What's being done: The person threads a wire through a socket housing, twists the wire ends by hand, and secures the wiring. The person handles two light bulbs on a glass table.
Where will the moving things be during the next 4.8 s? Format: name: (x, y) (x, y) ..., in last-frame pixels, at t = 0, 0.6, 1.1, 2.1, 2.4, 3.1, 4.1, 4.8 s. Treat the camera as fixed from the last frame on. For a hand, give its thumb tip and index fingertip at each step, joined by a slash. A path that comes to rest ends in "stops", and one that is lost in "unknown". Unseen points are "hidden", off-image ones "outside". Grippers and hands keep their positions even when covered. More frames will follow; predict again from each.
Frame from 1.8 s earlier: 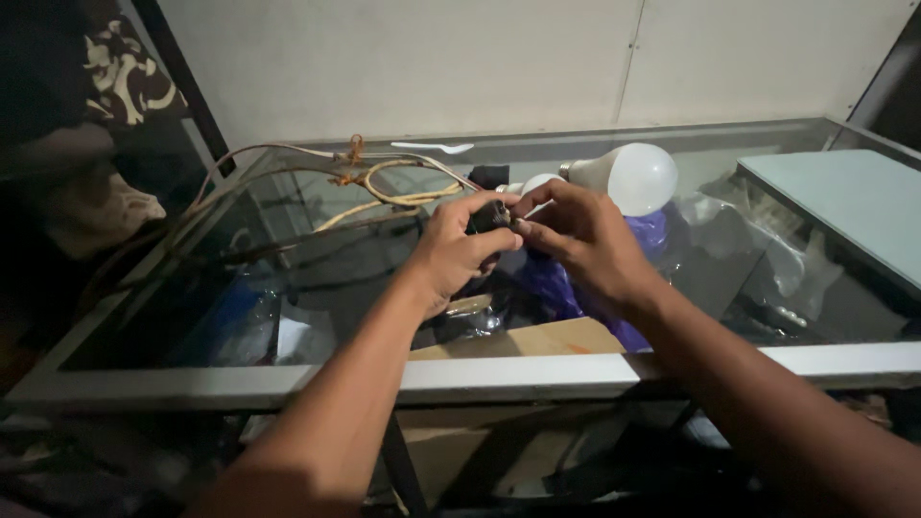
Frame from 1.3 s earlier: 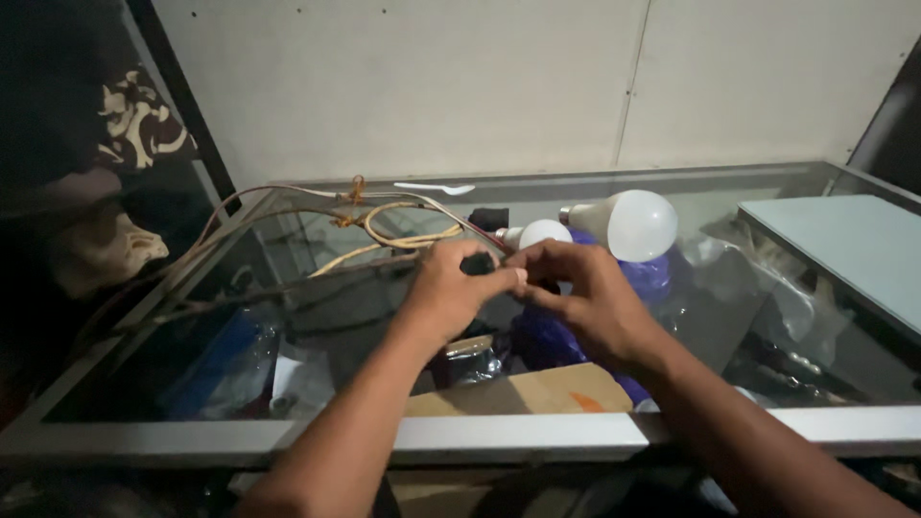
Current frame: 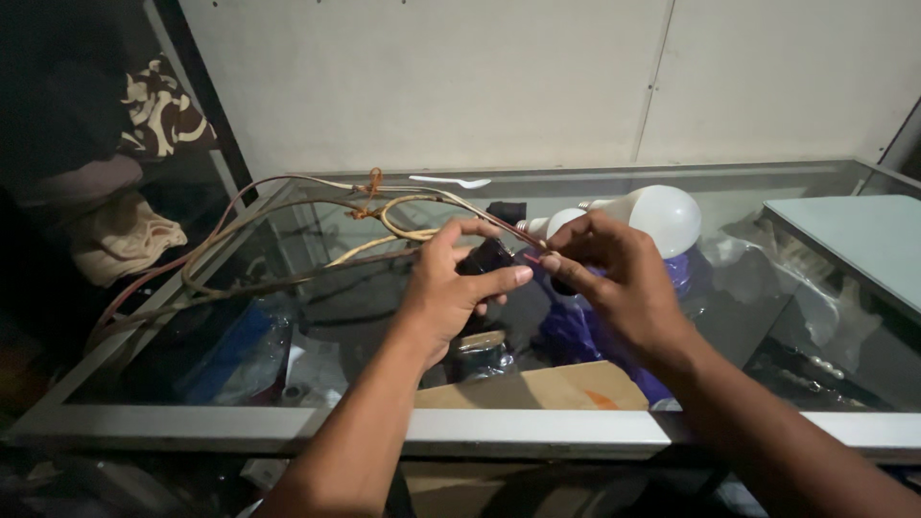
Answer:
black bulb socket with copper interior: (489, 259) (493, 262) (498, 263) (485, 243) (487, 240) (505, 261) (482, 247) (475, 248)
small white light bulb: (561, 224) (561, 224) (561, 224) (563, 236) (560, 239) (561, 242) (586, 234) (586, 234)
left hand: (528, 276)/(505, 236) (519, 287)/(525, 252) (525, 277)/(526, 258) (511, 265)/(493, 232) (512, 265)/(502, 218) (515, 300)/(525, 248) (486, 279)/(499, 228) (479, 279)/(491, 240)
right hand: (548, 266)/(555, 252) (541, 274)/(544, 258) (537, 279)/(535, 268) (547, 249)/(551, 214) (543, 257)/(546, 213) (541, 255)/(544, 207) (540, 290)/(541, 271) (543, 292)/(538, 276)

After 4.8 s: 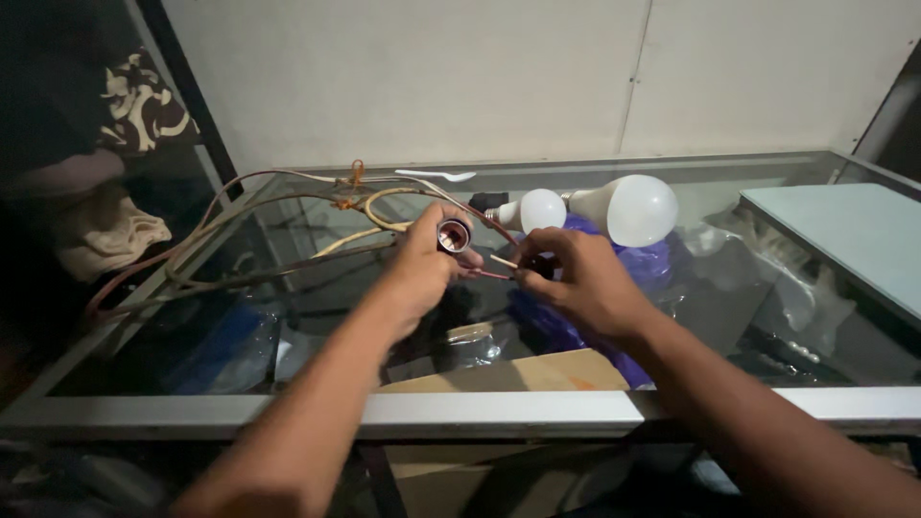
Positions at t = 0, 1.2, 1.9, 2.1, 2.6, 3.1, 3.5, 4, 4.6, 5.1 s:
black bulb socket with copper interior: (453, 237) (504, 265) (531, 247) (531, 248) (538, 250) (534, 254) (539, 246) (543, 238) (533, 248) (529, 245)
red and white wire: (343, 181) (340, 188) (342, 191) (338, 192) (344, 191) (341, 195) (342, 200) (342, 198) (325, 193) (330, 193)
black socket cap: (540, 268) (541, 267) hidden hidden hidden hidden (566, 261) (562, 259) (557, 257) (551, 258)
yellow cable with black socket: (489, 203) hidden (464, 222) (469, 225) (487, 229) (475, 228) (472, 217) (480, 202) (443, 201) (442, 207)
left hand: (459, 267)/(469, 228) (481, 267)/(501, 206) (418, 245)/(416, 233) (417, 230)/(425, 229) (440, 239)/(457, 230) (458, 253)/(452, 243) (454, 237)/(453, 244) (460, 237)/(460, 230) (409, 211)/(386, 191) (499, 251)/(506, 217)
right hand: (519, 278)/(514, 263) (498, 279)/(519, 254) (522, 256)/(545, 239) (522, 256)/(545, 236) (520, 268)/(545, 251) (520, 270)/(540, 245) (521, 262)/(539, 236) (517, 257)/(537, 235) (509, 269)/(529, 248) (508, 262)/(530, 253)

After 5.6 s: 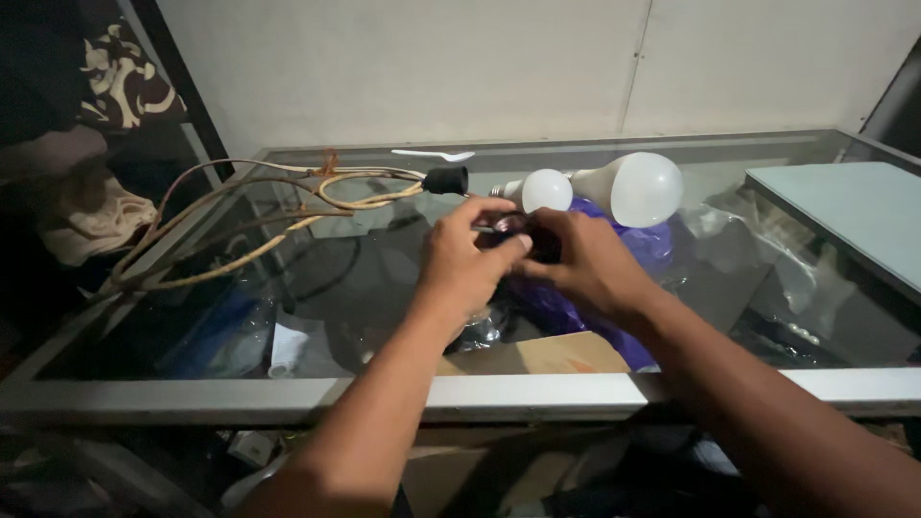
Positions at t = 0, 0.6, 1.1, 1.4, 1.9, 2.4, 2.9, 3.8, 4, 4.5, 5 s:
red and white wire: (319, 170) (327, 179) (327, 179) (328, 180) (330, 180) (328, 178) (318, 174) (305, 164) (307, 164) (301, 166) (311, 166)
left hand: (525, 244)/(510, 209) (479, 204)/(495, 205) (492, 211)/(497, 212) (509, 229)/(511, 212) (521, 247)/(518, 214) (514, 244)/(510, 218) (517, 255)/(515, 224) (523, 256)/(517, 228) (524, 252)/(510, 224) stops
right hand: (519, 269)/(522, 230) (546, 229)/(544, 211) (536, 225)/(535, 223) (534, 227)/(537, 234) (531, 236)/(536, 240) (528, 237)/(533, 240) (528, 241)/(534, 238) (526, 250)/(534, 245) (525, 250)/(529, 248) (528, 250)/(526, 244) (526, 247)/(522, 236)

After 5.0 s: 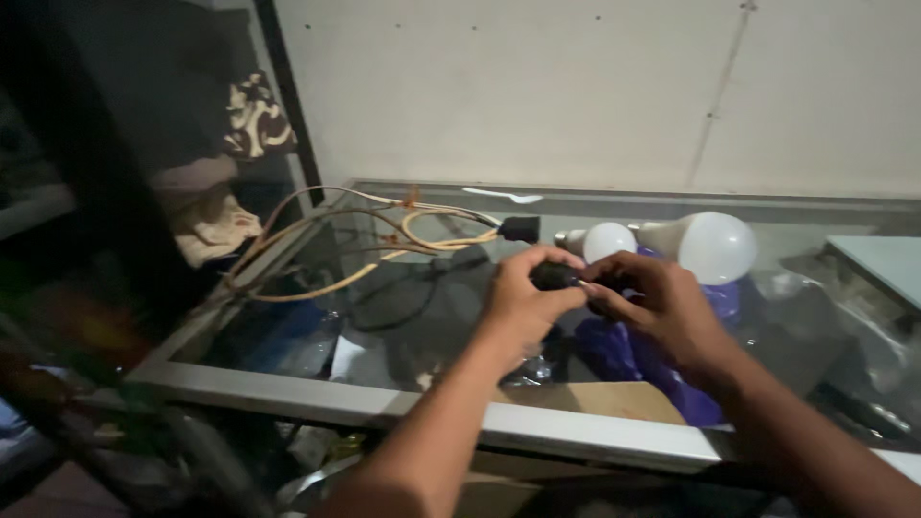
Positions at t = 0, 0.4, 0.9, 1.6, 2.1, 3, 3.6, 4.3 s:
black bulb socket with copper interior: (554, 276) (556, 273) (556, 277) (539, 265) (522, 254) (548, 269) (543, 262) (552, 270)
red and white wire: (400, 203) (409, 200) (406, 200) (413, 206) (420, 207) (414, 212) stops
left hand: (588, 294)/(578, 271) (579, 295)/(576, 267) (583, 297)/(579, 260) (568, 280)/(554, 245) (548, 260)/(533, 231) (572, 284)/(575, 246) (571, 276)/(561, 237) (586, 301)/(578, 238)
right hand: (591, 293)/(587, 282) (596, 285)/(592, 284) (591, 290)/(598, 277) (584, 317)/(588, 279) (596, 293)/(606, 241) (596, 283)/(593, 282) (590, 294)/(590, 285) (591, 292)/(591, 282)

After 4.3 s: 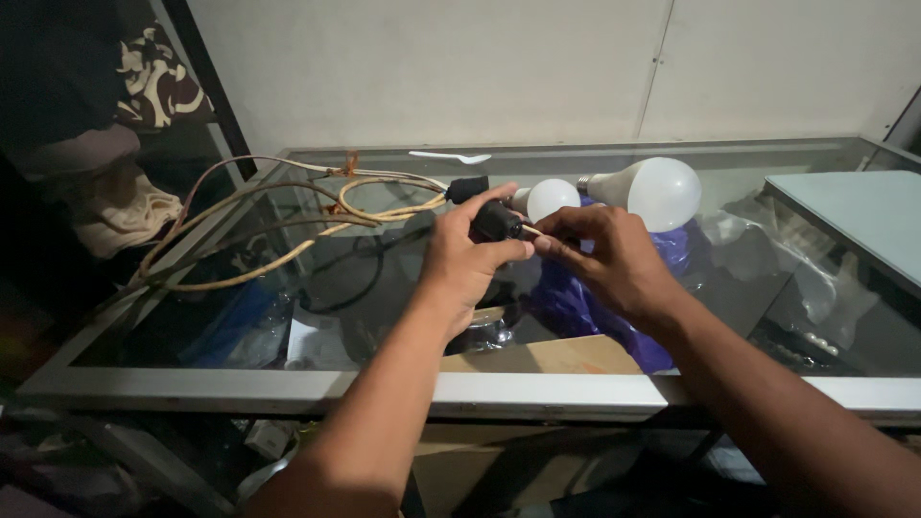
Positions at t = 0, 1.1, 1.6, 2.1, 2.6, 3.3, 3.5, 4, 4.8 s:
black bulb socket with copper interior: (495, 223) (497, 217) (531, 231) (489, 202) (496, 208) (481, 199) (485, 200) (479, 203) (472, 203)
black socket cap: hidden hidden (548, 248) (548, 248) (548, 248) (529, 247) (538, 248) (524, 238) (533, 250)
small white light bulb: (548, 200) (548, 200) (553, 195) (569, 175) (563, 201) (578, 201) stops
left hand: (532, 252)/(521, 186) (532, 244)/(517, 207) (560, 264)/(558, 217) (522, 218)/(514, 191) (529, 227)/(520, 207) (518, 208)/(506, 185) (521, 210)/(511, 185) (516, 220)/(501, 188) (510, 214)/(495, 186)
right hand: (536, 243)/(536, 233) (553, 224)/(547, 210) (546, 209)/(551, 170) (587, 152)/(590, 142) (553, 206)/(559, 178) (543, 248)/(532, 218) (537, 238)/(536, 215) (528, 267)/(525, 209) (523, 234)/(526, 238)

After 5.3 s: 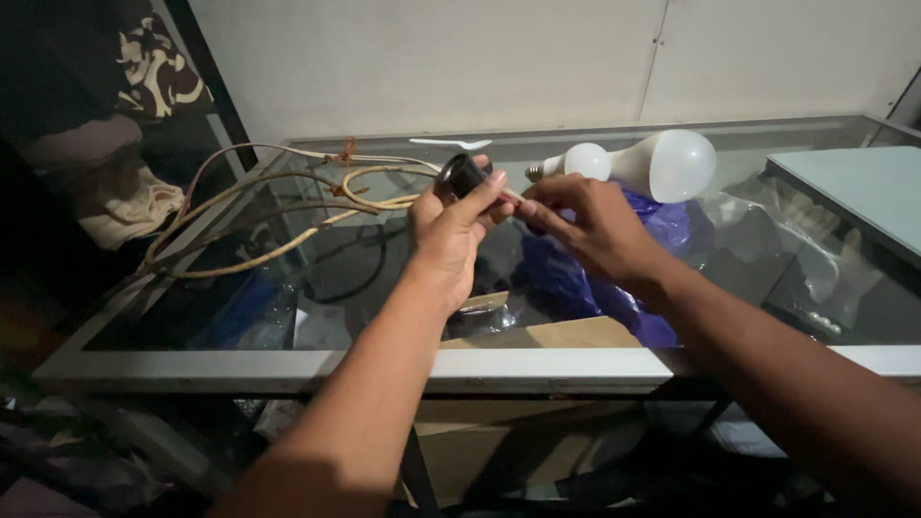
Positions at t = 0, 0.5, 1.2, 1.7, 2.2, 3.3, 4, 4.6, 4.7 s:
black bulb socket with copper interior: (462, 177) (473, 179) (481, 191) (483, 189) (482, 190) (496, 200) (491, 191) stops
left hand: (496, 180)/(485, 163) (483, 177)/(469, 157) (467, 178)/(486, 152) (471, 160)/(492, 166) (460, 154)/(486, 191) (493, 169)/(505, 170) (513, 201)/(498, 163) (511, 208)/(498, 166) (512, 209)/(500, 163)

